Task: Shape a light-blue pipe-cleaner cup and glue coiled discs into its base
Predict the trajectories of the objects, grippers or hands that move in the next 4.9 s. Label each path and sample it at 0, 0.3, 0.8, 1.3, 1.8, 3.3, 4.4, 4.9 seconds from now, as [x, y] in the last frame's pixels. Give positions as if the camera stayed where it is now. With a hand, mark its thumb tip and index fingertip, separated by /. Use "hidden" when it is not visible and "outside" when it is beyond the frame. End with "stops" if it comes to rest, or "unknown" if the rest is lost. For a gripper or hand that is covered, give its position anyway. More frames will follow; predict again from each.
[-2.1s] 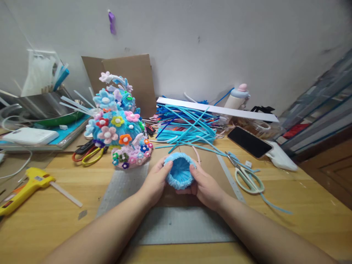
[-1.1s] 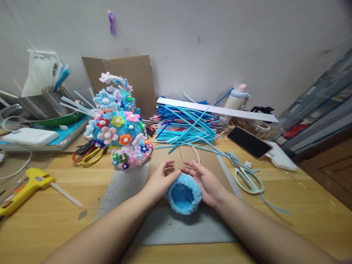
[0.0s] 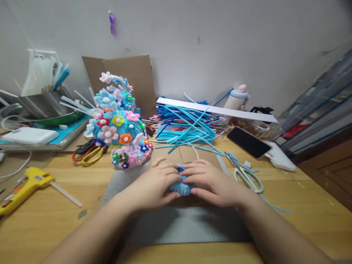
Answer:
light-blue pipe-cleaner cup: [181, 183] [185, 194] [185, 177] [185, 185] [179, 181] [197, 144] [175, 164] [178, 169]
left hand: [179, 194]/[189, 187] [184, 205]/[182, 205] [175, 167]/[186, 165] [186, 186]/[193, 173] [169, 172]/[181, 166] [158, 157]/[178, 158] [164, 159]/[171, 152] [178, 169]/[180, 164]
right hand: [193, 191]/[182, 188] [195, 195]/[191, 199] [192, 158]/[182, 165] [187, 160]/[177, 170] [184, 164]/[178, 168] [207, 165]/[199, 111] [183, 188]/[186, 143] [191, 161]/[185, 151]

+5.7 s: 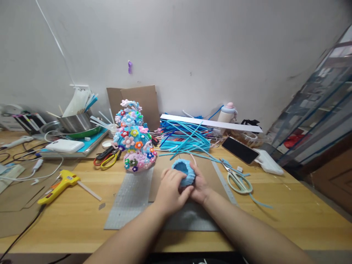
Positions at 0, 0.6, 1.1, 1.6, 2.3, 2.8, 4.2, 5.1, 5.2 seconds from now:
light-blue pipe-cleaner cup: [183, 172] [183, 173] [181, 175] [180, 176] [177, 176] [177, 173] [176, 169] stops
light-blue pipe cleaner: hidden hidden hidden hidden [204, 153] [223, 138] [194, 171] stops
left hand: [188, 188]/[186, 179] [189, 188]/[176, 159] [185, 191]/[178, 165] [180, 187]/[182, 189] [182, 193]/[178, 186] [179, 174]/[179, 172] [180, 172]/[179, 169] [177, 171]/[176, 170] [176, 170]/[175, 171]
right hand: [188, 162]/[180, 167] [187, 161]/[182, 164] [192, 161]/[191, 159] [187, 152]/[187, 150] [187, 150]/[187, 147] [196, 140]/[196, 142] [180, 170]/[180, 175] [177, 168]/[180, 173] [176, 168]/[180, 173]

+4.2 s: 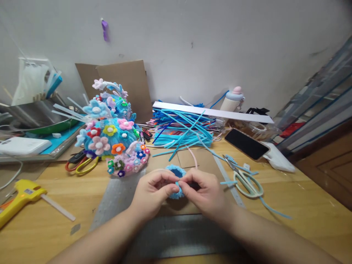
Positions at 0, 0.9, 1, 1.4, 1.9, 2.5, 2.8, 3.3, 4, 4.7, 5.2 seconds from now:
light-blue pipe cleaner: [201, 184] [201, 187] [201, 187] [200, 188] [192, 191] [200, 209] [198, 210] [201, 222] [200, 227] stops
left hand: [180, 186]/[179, 181] [176, 186]/[174, 183] [176, 185]/[173, 184] [176, 185]/[173, 186] [176, 180]/[174, 184] [171, 187]/[171, 191] [176, 184]/[178, 182] [175, 174]/[175, 181] [172, 195]/[174, 199] [177, 192]/[175, 190] [177, 188]/[175, 190]
right hand: [180, 183]/[180, 189] [176, 183]/[181, 187] [176, 184]/[180, 189] [175, 185]/[179, 189] [174, 184]/[178, 190] [170, 189]/[177, 191] [175, 182]/[179, 188] [174, 181]/[180, 187] [172, 198]/[179, 200] [176, 191]/[177, 195] [175, 194]/[178, 197]

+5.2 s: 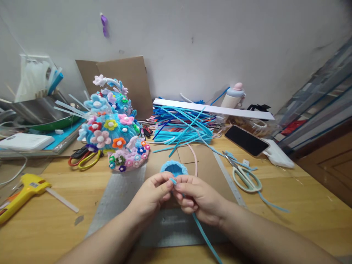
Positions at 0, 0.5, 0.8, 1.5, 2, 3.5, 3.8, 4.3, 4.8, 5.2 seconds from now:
light-blue pipe cleaner: [197, 219] [199, 219] [200, 218] [200, 220] [202, 216] [203, 216] [206, 217] [200, 216] [197, 219] [199, 216]
left hand: [176, 181]/[175, 183] [175, 184]/[171, 189] [169, 185]/[169, 190] [176, 184]/[173, 190] [171, 185]/[172, 190] [170, 183]/[171, 189] [171, 192]/[170, 197] [176, 186]/[174, 186] [173, 179]/[174, 184] [172, 182]/[169, 187]
right hand: [174, 186]/[177, 190] [177, 186]/[184, 191] [172, 185]/[178, 189] [174, 188]/[177, 193] [174, 187]/[181, 192] [175, 186]/[180, 192] [169, 194]/[178, 195] [174, 185]/[177, 193] [172, 187]/[177, 195] [175, 187]/[178, 194]

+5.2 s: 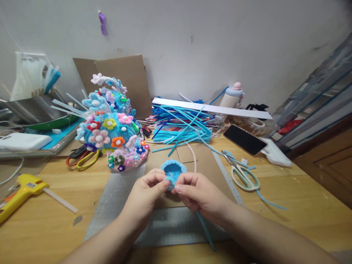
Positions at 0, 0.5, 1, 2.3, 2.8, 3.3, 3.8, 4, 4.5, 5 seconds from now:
light-blue pipe cleaner: [199, 215] [203, 213] [169, 181] [213, 151] [202, 157] [177, 157] [178, 189] [178, 188] [184, 204] [193, 194]
left hand: [171, 181]/[169, 186] [165, 183]/[171, 185] [170, 180]/[166, 185] [170, 178]/[166, 188] [172, 185]/[170, 192] [170, 189]/[174, 181] [173, 193]/[176, 194] [176, 192]/[175, 197] [181, 189]/[174, 191] [166, 174]/[164, 174]
right hand: [174, 186]/[178, 193] [173, 186]/[179, 193] [175, 189]/[177, 196] [182, 192]/[180, 191] [173, 185]/[176, 192] [174, 195]/[181, 198] [182, 192]/[186, 196] [180, 189]/[185, 193] [176, 185]/[180, 190] [172, 183]/[172, 177]

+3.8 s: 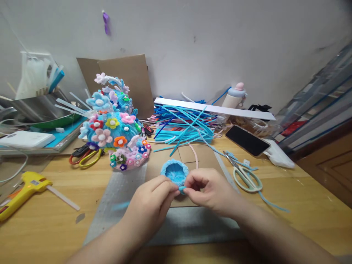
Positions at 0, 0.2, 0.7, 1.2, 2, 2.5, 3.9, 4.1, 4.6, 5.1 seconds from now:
light-blue pipe cleaner: [180, 189] [180, 188] [186, 204] [195, 194] [205, 166] [168, 164] [166, 167] [164, 171] [178, 190] [177, 204]
left hand: [176, 192]/[178, 194] [178, 191]/[177, 197] [183, 188]/[176, 191] [168, 173]/[166, 173] [181, 188]/[177, 191] [183, 194]/[181, 197] [179, 193]/[173, 197] [179, 196]/[174, 202] [172, 191]/[178, 190] [182, 192]/[175, 195]
right hand: [184, 192]/[188, 196] [182, 189]/[187, 192] [178, 185]/[182, 189] [175, 183]/[175, 177] [182, 180]/[184, 185] [177, 184]/[181, 189] [175, 189]/[180, 193] [174, 193]/[180, 197] [179, 195]/[185, 199] [177, 186]/[183, 190]

